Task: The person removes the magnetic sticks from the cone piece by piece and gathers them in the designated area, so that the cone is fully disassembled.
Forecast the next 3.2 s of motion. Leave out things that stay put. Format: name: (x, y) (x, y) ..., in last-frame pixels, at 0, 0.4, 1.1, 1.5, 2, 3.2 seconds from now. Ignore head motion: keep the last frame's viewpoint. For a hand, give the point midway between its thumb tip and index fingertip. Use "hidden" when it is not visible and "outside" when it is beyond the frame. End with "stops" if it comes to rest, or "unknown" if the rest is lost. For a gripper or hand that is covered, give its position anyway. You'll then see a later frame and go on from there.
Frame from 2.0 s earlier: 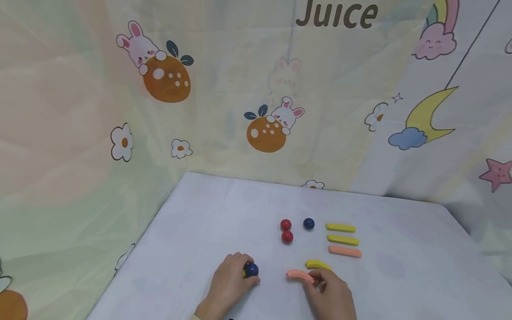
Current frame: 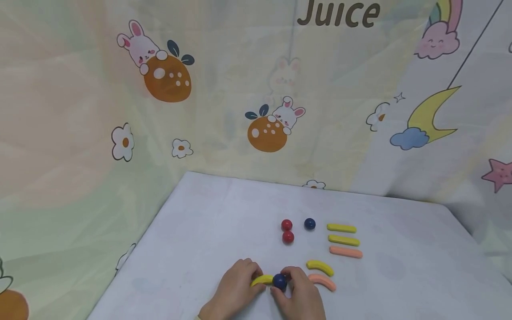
dark blue magnetic ball: (279, 281) (282, 282) (306, 237) stops
curved yellow magnetic stick: (262, 279) (261, 280) (260, 278) (260, 279) (261, 280) (317, 296)
right hand: (276, 285) (279, 283) (308, 239) (308, 239) (314, 236) (328, 301)

